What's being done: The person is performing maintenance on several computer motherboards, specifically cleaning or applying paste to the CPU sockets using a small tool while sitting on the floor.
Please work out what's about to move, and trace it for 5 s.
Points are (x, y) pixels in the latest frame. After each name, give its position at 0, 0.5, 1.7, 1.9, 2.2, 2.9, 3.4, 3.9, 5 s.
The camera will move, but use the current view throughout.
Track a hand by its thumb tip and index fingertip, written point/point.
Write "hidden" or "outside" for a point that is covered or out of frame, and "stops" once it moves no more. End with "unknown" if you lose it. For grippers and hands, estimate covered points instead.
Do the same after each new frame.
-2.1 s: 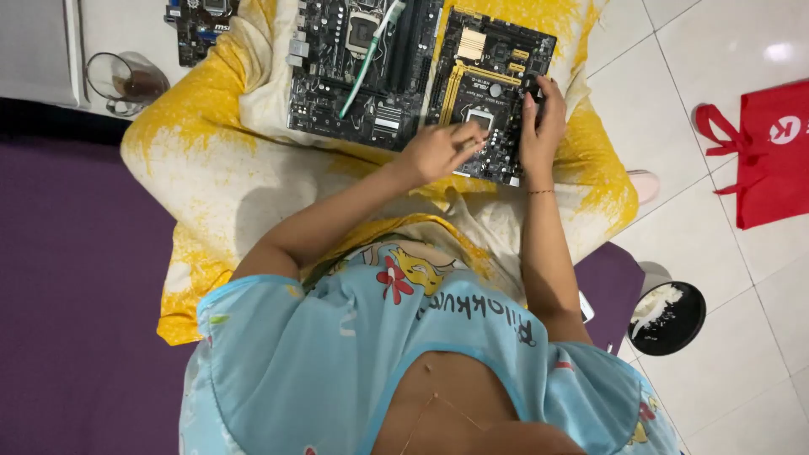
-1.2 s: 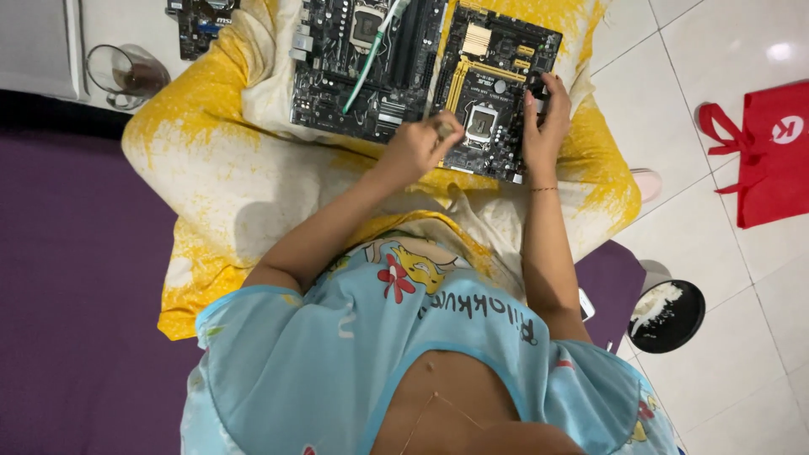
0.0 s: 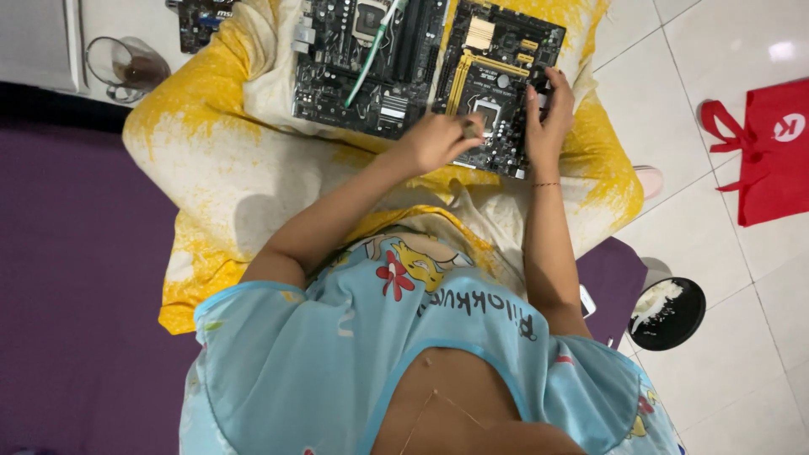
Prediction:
small cleaning brush: (471, 128) (477, 122) (468, 122) (483, 126) (500, 127) (465, 116) (465, 84) (481, 78) (504, 87)
left hand: (478, 133)/(473, 136) (479, 135)/(474, 136) (474, 129)/(472, 129) (493, 133)/(492, 134) (504, 138)/(501, 135) (475, 109)/(467, 114) (470, 87)/(466, 72) (484, 84)/(479, 68) (505, 96)/(506, 73)

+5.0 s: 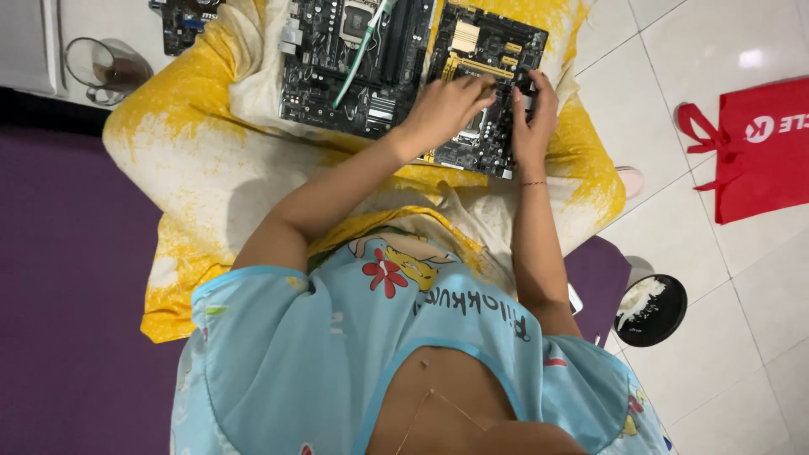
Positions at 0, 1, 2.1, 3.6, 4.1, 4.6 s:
small cleaning brush: (487, 90) (487, 87) (468, 65) (458, 55) (488, 74) (509, 99)
left hand: (488, 99)/(489, 76) (491, 93)/(491, 86) (475, 72)/(475, 69) (464, 67)/(463, 70) (490, 82)/(494, 69) (507, 105)/(516, 94)

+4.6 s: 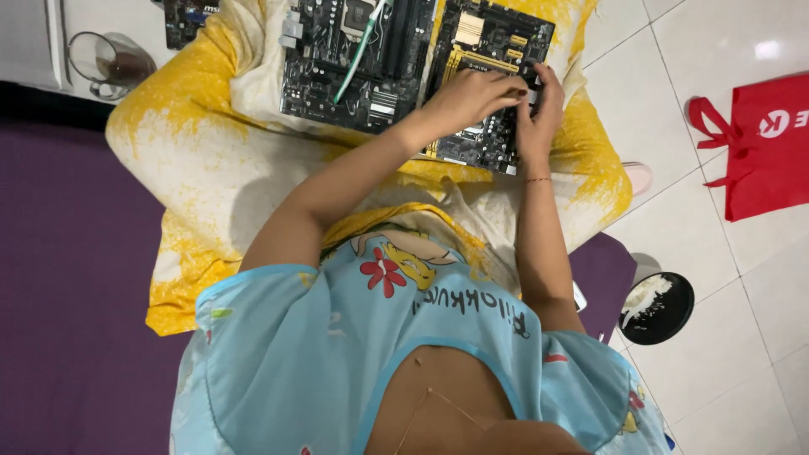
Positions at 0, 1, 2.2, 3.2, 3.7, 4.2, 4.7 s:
small cleaning brush: (516, 94) (455, 73) (497, 100) (464, 119) (491, 125) (505, 116) (507, 120)
left hand: (514, 99)/(523, 87) (465, 70)/(461, 77) (432, 156)/(433, 155) (417, 158)/(424, 164) stops
right hand: (521, 93)/(536, 64) (510, 95)/(529, 75) (480, 101)/(490, 109) (461, 113)/(447, 113) (491, 111)/(477, 109) (503, 105)/(490, 102) (510, 107)/(497, 104)

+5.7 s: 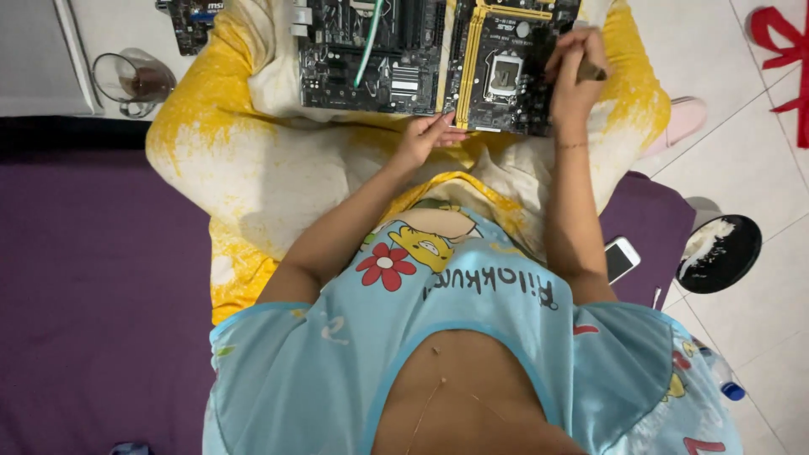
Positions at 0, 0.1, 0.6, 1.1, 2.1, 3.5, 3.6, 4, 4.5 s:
small cleaning brush: (582, 66) (573, 88) (505, 67) (529, 36) (503, 78) (494, 48) (490, 25) (494, 47) (481, 77)
white smartphone: (617, 260) (617, 260) (617, 260) (617, 260) (617, 260) (603, 258) (602, 261) (603, 248) (734, 106)
left hand: (446, 119)/(456, 115) (447, 119)/(456, 118) (444, 118)/(454, 114) (444, 113)/(454, 115) (452, 135)/(447, 138) (489, 48)/(496, 42) (491, 34)/(497, 25) (492, 50)/(498, 42) (480, 82)/(488, 73)
right hand: (576, 42)/(562, 41) (569, 67)/(553, 63) (500, 48)/(491, 40) (518, 15)/(508, 9) (480, 63)/(475, 49) (600, 243)/(639, 258) (596, 245)/(635, 258) (584, 237)/(619, 246) (664, 103)/(759, 127)

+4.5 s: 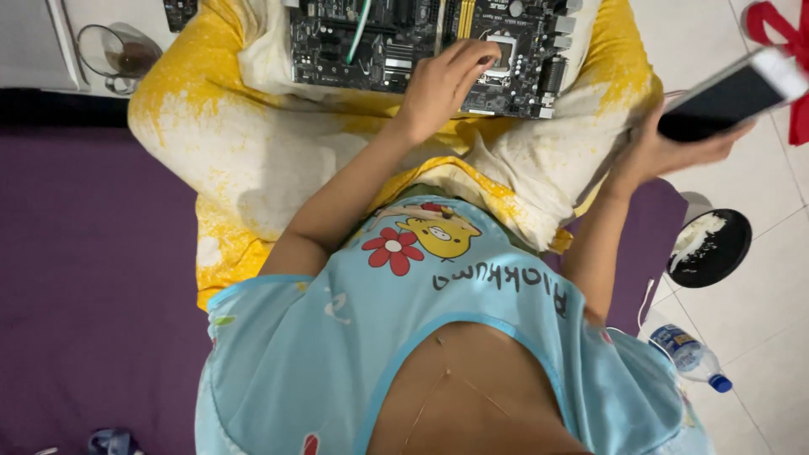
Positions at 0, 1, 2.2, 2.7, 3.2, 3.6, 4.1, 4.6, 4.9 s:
small cleaning brush: (487, 59) (490, 16) outside outside outside (517, 16) (485, 29) (512, 36) (514, 41)
white smartphone: (729, 99) (738, 11) outside outside (695, 198) (615, 262) (600, 267) stops
left hand: (485, 64)/(493, 55) (493, 24)/(500, 15) outside outside (502, 8)/outside (511, 19)/(520, 7) (494, 43)/(496, 9) (477, 86)/(455, 14) (474, 82)/(459, 12)
right hand: (658, 98)/(748, 123) outside/(782, 16) outside/(782, 3) outside/(787, 9) (683, 180)/(685, 191) (623, 211)/(671, 225) (474, 39)/outside (500, 23)/(490, 12) (505, 19)/(487, 11)

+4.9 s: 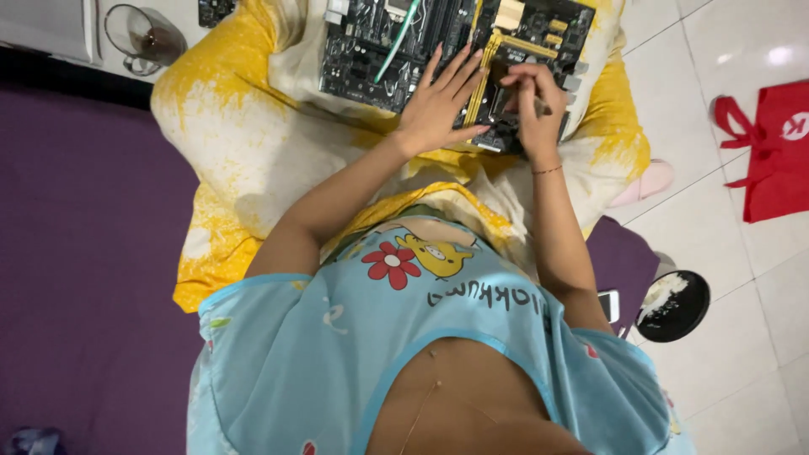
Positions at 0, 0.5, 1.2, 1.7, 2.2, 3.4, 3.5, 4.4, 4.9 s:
small cleaning brush: (533, 99) (552, 88) (555, 97) (548, 101) (556, 97) (571, 108) (565, 110) (570, 120) (538, 128)
left hand: (489, 127)/(484, 65) (495, 141)/(487, 64) (492, 153)/(491, 67) (485, 154)/(489, 68) stops
right hand: (528, 78)/(513, 69) (549, 72)/(534, 66) (557, 75)/(544, 70) (550, 80)/(537, 76) (567, 82)/(556, 71) (578, 89)/(563, 80) (562, 91)/(547, 86) (581, 94)/(566, 88) (538, 106)/(520, 108)

